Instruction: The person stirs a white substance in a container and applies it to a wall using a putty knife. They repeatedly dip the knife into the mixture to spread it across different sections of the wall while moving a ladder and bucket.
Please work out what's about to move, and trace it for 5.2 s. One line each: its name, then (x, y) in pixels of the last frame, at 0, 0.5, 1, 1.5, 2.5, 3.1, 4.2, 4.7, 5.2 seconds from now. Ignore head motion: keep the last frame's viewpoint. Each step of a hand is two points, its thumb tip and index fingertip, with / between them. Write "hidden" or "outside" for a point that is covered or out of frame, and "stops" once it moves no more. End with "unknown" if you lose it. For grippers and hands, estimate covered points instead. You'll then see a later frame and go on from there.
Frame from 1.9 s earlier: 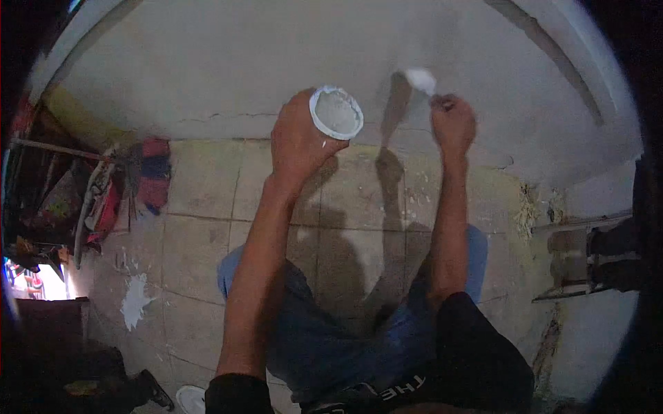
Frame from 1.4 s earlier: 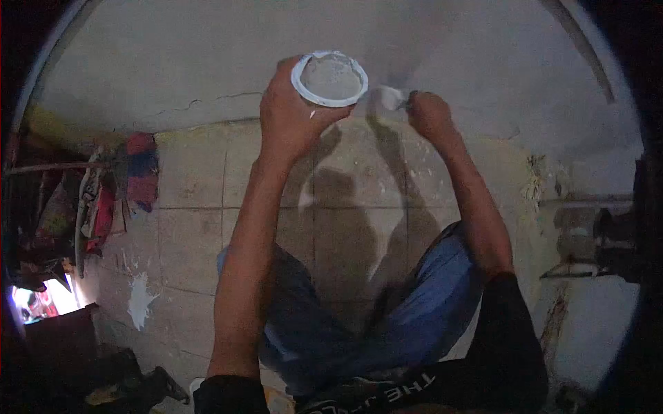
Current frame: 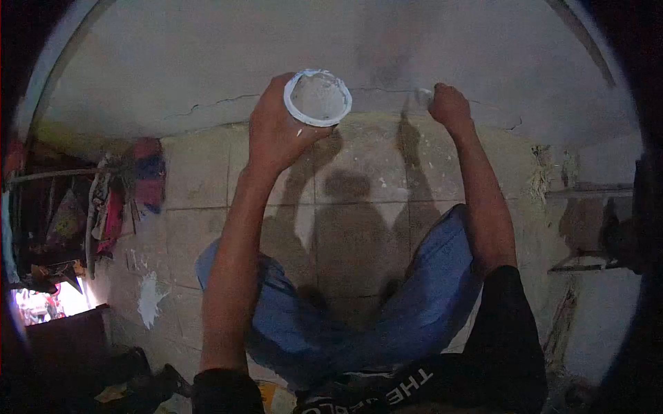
small white paint cup: (318, 98) (319, 99) (319, 98) (321, 97) (324, 97) (324, 103) (330, 110) (329, 121) (330, 122)
white-coated paintbrush: (425, 97) (409, 95) (398, 108) (393, 57) (391, 66) (382, 119) (447, 2) outside outside
left hand: (332, 126)/(301, 77) (335, 127)/(302, 76) (335, 124)/(300, 76) (336, 124)/(303, 78) (342, 122)/(301, 76) (340, 129)/(303, 78) (344, 138)/(311, 87) (341, 146)/(314, 94) (345, 149)/(311, 96)
right hand: (430, 97)/(435, 92) (420, 97)/(426, 92) (403, 106)/(410, 105) (402, 84)/(401, 87) (404, 82)/(395, 85) (391, 110)/(385, 117) (454, 50)/(440, 54) (449, 33)/(436, 37) (442, 34)/(427, 35)

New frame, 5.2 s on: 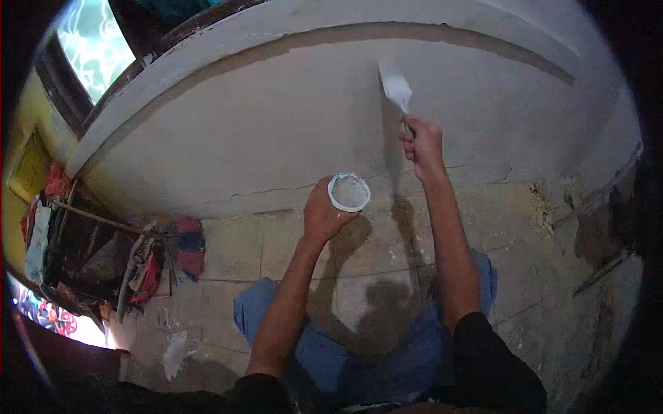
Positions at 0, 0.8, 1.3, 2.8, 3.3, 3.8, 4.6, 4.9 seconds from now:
small white paint cup: (349, 193) (348, 193) (345, 193) (335, 181) stops
white-coated paintbrush: (399, 91) (396, 149) (399, 125) (382, 109) (375, 157) (381, 178) (384, 127) (382, 191)
left hand: (360, 209)/(336, 177) (357, 209)/(337, 178) (355, 209)/(333, 177) (348, 197)/(321, 167) stops
right hand: (407, 121)/(399, 124) (402, 159)/(399, 165) (410, 143)/(406, 149) (390, 133)/(384, 136) (382, 173)/(377, 178) (385, 186)/(384, 193) (394, 147)/(389, 153) (383, 190)/(382, 198)

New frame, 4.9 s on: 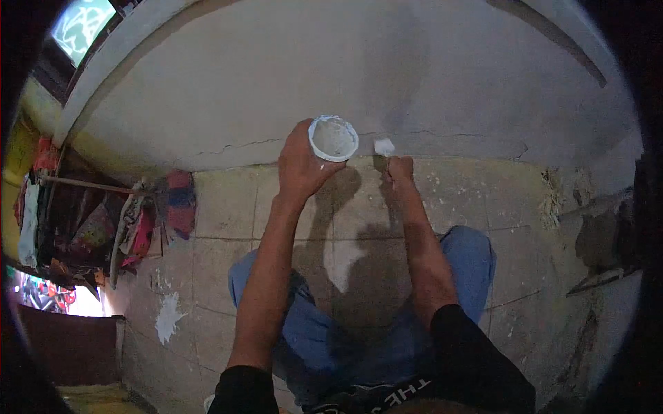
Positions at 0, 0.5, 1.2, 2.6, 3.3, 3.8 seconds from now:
white-coated paintbrush: (385, 150) (370, 88) (392, 87) (420, 64) (411, 126) hidden
right hand: (387, 150)/(385, 158) (386, 108)/(380, 114) (400, 106)/(395, 112) (424, 100)/(417, 102) (410, 140)/(405, 145) (389, 155)/(380, 158)

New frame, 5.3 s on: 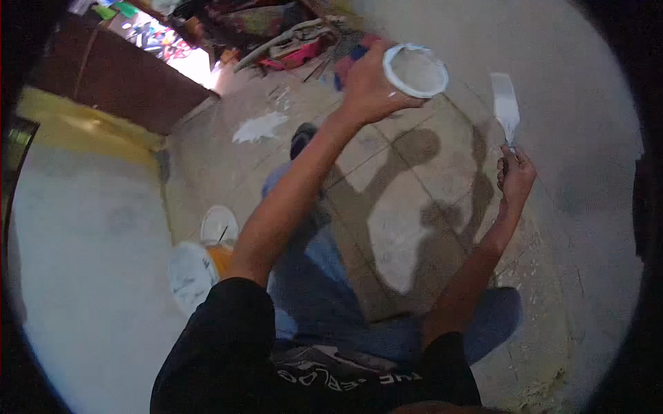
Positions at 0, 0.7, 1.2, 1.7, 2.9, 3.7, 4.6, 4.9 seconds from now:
small white paint cup: (415, 71) outside outside outside outside (361, 3) (367, 8) (367, 7)
white-coated paintbrush: (507, 113) outside outside outside outside (369, 16) (406, 39) outside
left hand: (427, 99)/(400, 44) (378, 14)/outside outside (372, 9)/outside (359, 9)/outside (364, 11)/outside (369, 16)/outside (369, 15)/outside
right hand: (507, 143)/(506, 150) outside outside outside outside (368, 22)/(370, 29) (396, 49)/(396, 52) outside

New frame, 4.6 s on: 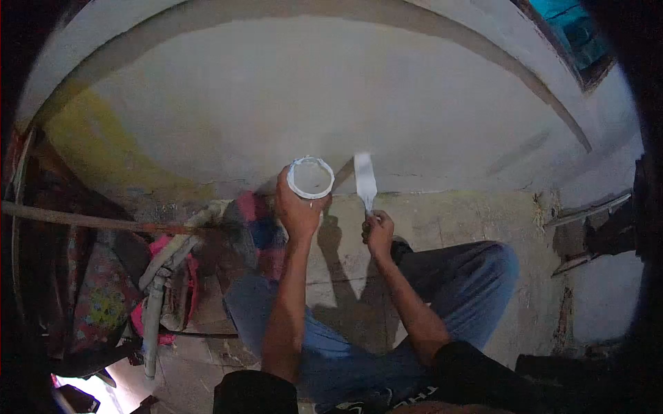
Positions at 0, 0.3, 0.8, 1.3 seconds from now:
white-coated paintbrush: (366, 185) (421, 119) (389, 173) (378, 160)
right hand: (371, 208)/(370, 210) (414, 166)/(410, 164) (386, 203)/(382, 205) (386, 188)/(381, 192)

